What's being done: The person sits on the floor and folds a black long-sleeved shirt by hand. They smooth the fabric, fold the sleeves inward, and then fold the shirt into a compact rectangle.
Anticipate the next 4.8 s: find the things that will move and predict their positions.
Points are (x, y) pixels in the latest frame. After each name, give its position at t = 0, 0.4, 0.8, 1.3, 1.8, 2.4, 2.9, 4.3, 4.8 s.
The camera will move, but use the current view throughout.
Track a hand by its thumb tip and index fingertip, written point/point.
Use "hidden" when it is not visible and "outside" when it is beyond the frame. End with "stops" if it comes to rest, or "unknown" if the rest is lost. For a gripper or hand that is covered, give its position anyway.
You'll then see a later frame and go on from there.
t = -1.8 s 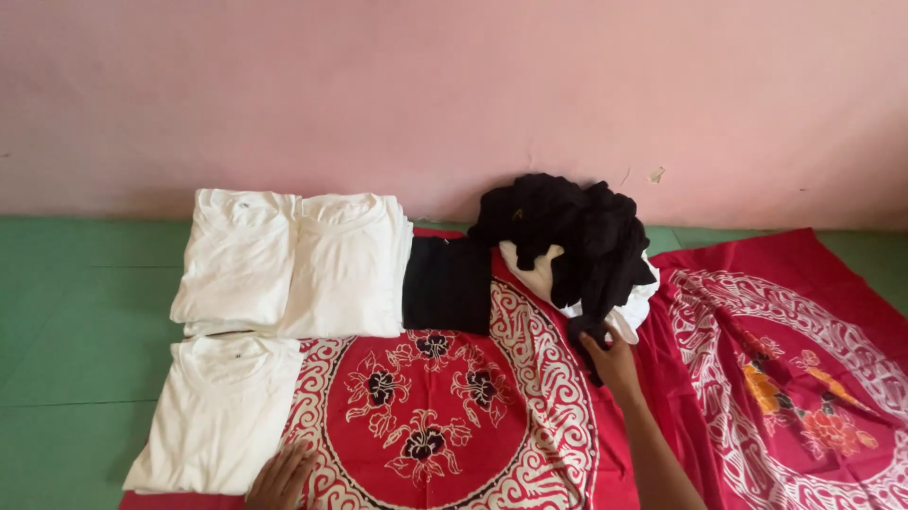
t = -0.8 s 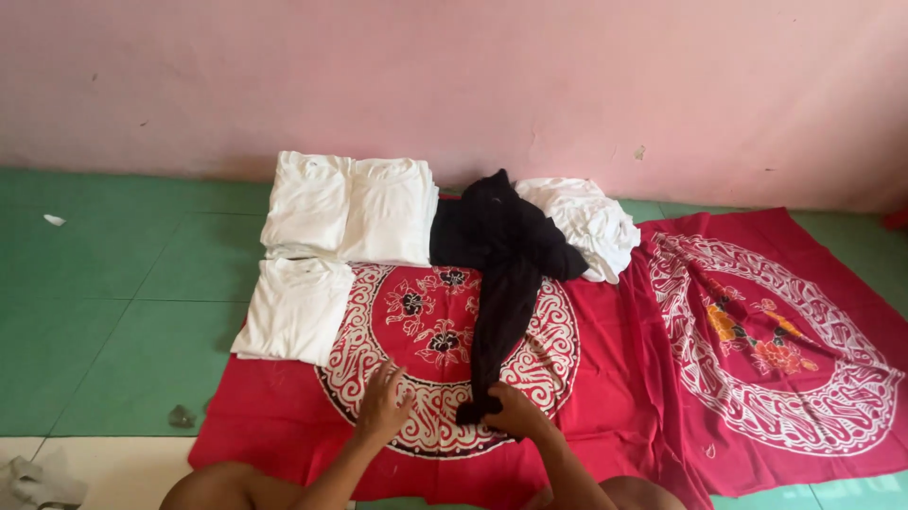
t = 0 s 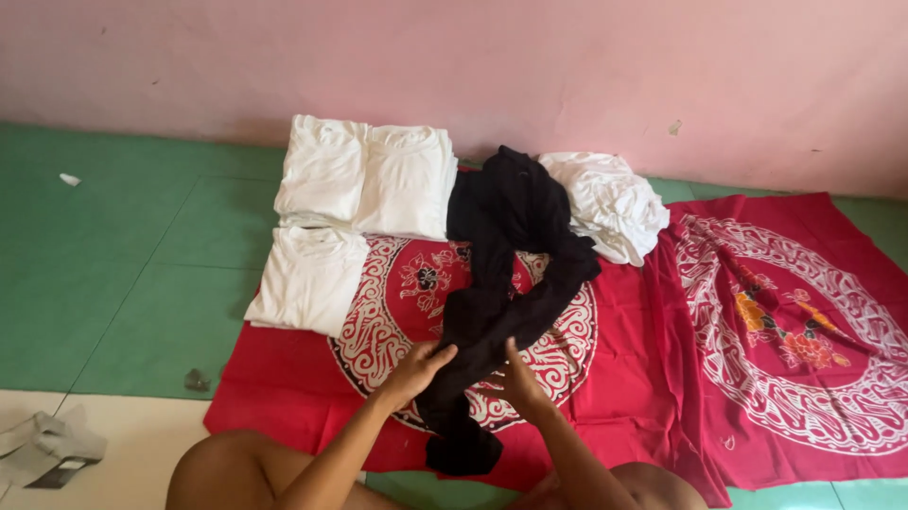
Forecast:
black long-sleeved shirt: (480, 337) (464, 335) (441, 342) (410, 321) (403, 322) (406, 320) (400, 316) (437, 341) (475, 336)
left hand: (458, 348)/(430, 365) (393, 345)/(387, 362) (362, 331)/(377, 330) (371, 348)/(328, 330) (402, 365)/(399, 371) (403, 357)/(401, 353) (409, 350)/(405, 340) (425, 334)/(408, 332) (380, 307)/(387, 307)
right hand: (510, 339)/(483, 345) (506, 349)/(507, 338) (500, 354)/(487, 338) (533, 345)/(540, 342) (472, 414)/(473, 406) (476, 407)/(474, 403) (476, 406)/(472, 403) (495, 363)/(503, 356) (553, 321)/(547, 314)

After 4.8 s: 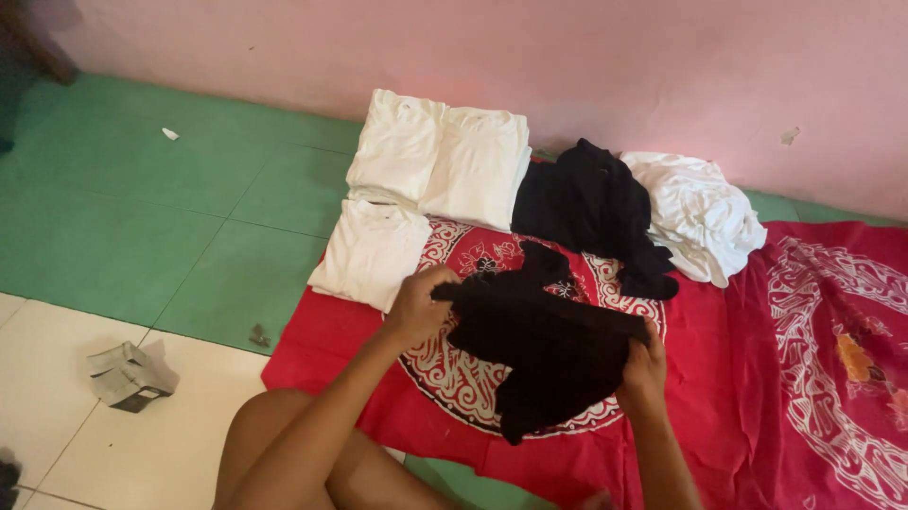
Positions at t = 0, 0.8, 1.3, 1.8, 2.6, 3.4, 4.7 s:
black long-sleeved shirt: (542, 340) (549, 323) (521, 364) (516, 356) (480, 316) (475, 311) (485, 317)
left hand: (448, 295)/(457, 296) (399, 280)/(388, 285) (395, 370)/(393, 358) (414, 365)/(401, 359) (397, 364)/(392, 374) (353, 295)/(361, 291) (389, 327)/(370, 291)
right hand: (629, 336)/(624, 327) (706, 355)/(702, 330) (624, 380)/(628, 369) (638, 342)/(635, 339) (446, 311)/(443, 273) (535, 331)/(538, 333) (533, 355)/(539, 359)

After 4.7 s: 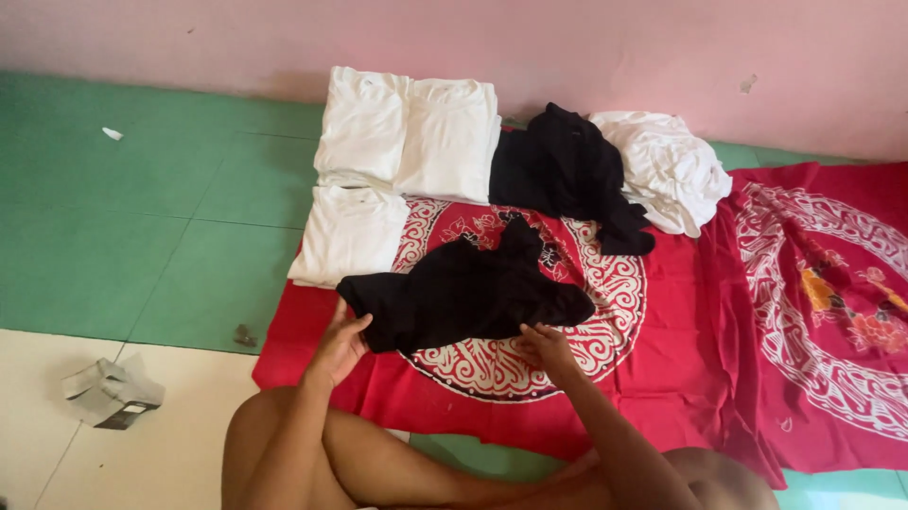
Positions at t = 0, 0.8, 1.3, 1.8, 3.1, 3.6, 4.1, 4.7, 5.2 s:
black long-sleeved shirt: (468, 293) (482, 297) (485, 298) (483, 296) (519, 296) stops
folded white T-shirt: (350, 237) (350, 237) (350, 237) (350, 237) (341, 230) (348, 223) (373, 222) (363, 90) (357, 109)
left hand: (374, 313)/(350, 279) (365, 322)/(349, 287) (383, 330)/(376, 326) (368, 306)/(365, 302) (324, 250)/(325, 258) (326, 238)/(328, 231) (348, 252)/(344, 252) (320, 234)/(340, 246) (303, 242)/(324, 251)
right hand: (520, 324)/(526, 327) (608, 317)/(615, 304) (534, 335)/(535, 335) (559, 308)/(552, 307) (382, 318)/(353, 307) (374, 229)/(355, 226) (389, 185)/(370, 182) (357, 110)/(336, 113) (386, 137)/(361, 135)

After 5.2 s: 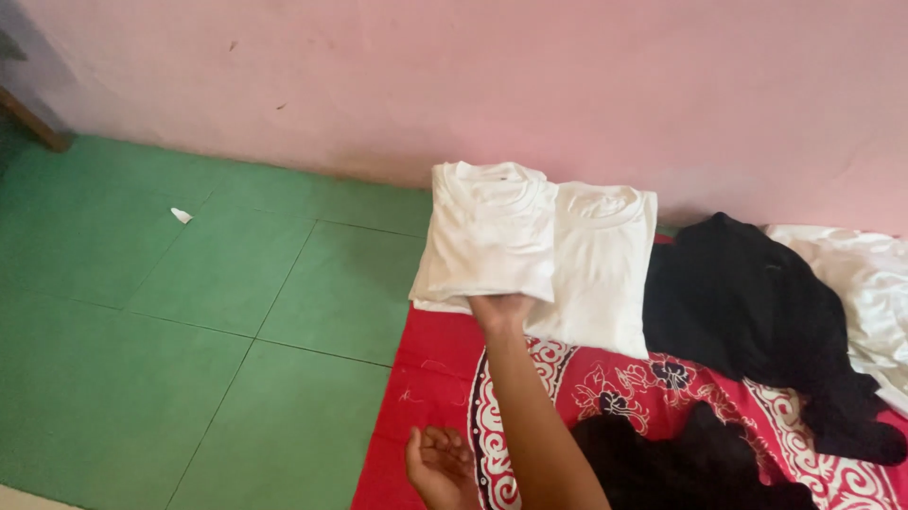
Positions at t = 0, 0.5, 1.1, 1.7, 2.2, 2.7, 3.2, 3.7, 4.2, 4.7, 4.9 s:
black long-sleeved shirt: (678, 468) (678, 468) (652, 508) outside outside outside (652, 498) (633, 489) outside outside outside
left hand: (414, 428)/(443, 447) (436, 424)/(453, 443) outside outside outside outside outside outside outside outside outside
right hand: (529, 272)/(486, 257) outside outside outside outside outside outside outside outside outside outside

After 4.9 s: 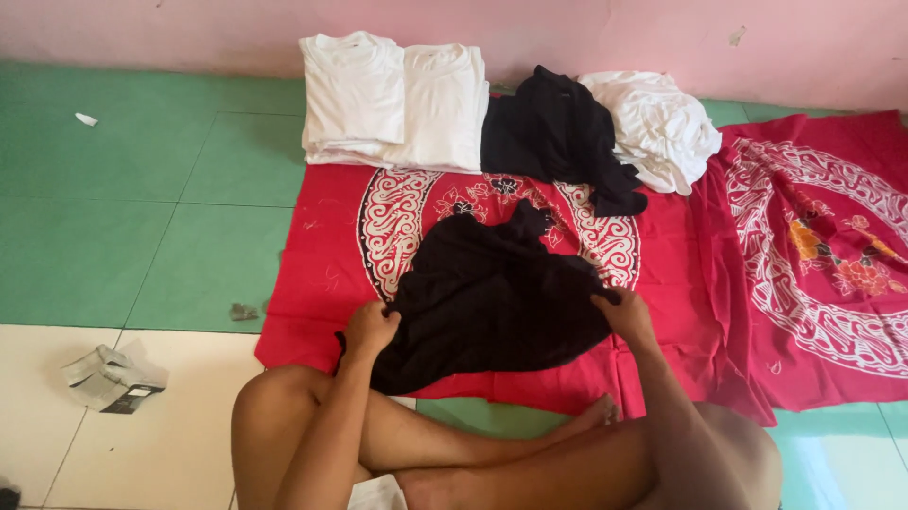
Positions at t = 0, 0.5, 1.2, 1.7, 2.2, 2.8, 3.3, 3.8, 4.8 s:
black long-sleeved shirt: (490, 305) (488, 293) (496, 308) (495, 305) (517, 303) (516, 306) (500, 298) (507, 303) (494, 298)
left hand: (396, 314)/(387, 314) (359, 275)/(346, 288) (378, 292)/(365, 305) (380, 284)/(377, 292) (420, 327)/(411, 325) (410, 308)/(405, 299) (347, 278)/(346, 280) (419, 285)/(416, 263) (390, 188)/(394, 185)
right hand: (589, 298)/(601, 293) (641, 275)/(634, 284) (626, 311)/(649, 312) (617, 317)/(633, 315) (637, 297)/(678, 274) (624, 315)/(671, 291) (660, 295)/(675, 290) (644, 298)/(651, 283) (639, 291)/(649, 289)

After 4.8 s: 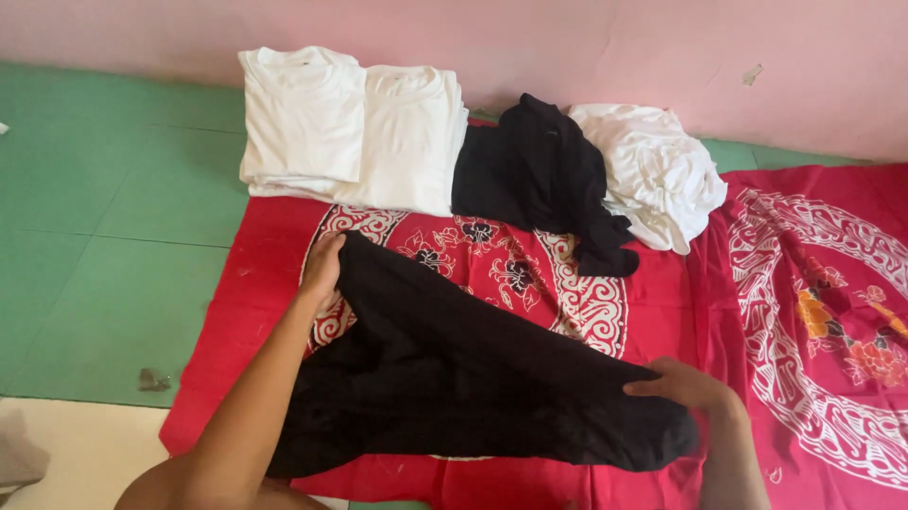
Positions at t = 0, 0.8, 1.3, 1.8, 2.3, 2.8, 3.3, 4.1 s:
black long-sleeved shirt: (454, 380) (464, 335) (457, 343) (457, 352) (460, 356) (455, 355) (459, 373) (466, 376)
left hand: (341, 236)/(348, 229) (327, 197)/(325, 184) (307, 357)/(281, 380) (273, 349)/(282, 356) (300, 387)/(277, 385) (273, 378)/(281, 363) (277, 423)/(266, 409) (257, 444)/(254, 441)
right hand: (626, 387)/(638, 377) (664, 299)/(677, 294) (613, 388)/(634, 420) (683, 358)/(686, 353) (624, 428)/(655, 445) (686, 377)/(697, 381) (653, 437)/(675, 457) (700, 476)/(729, 453)

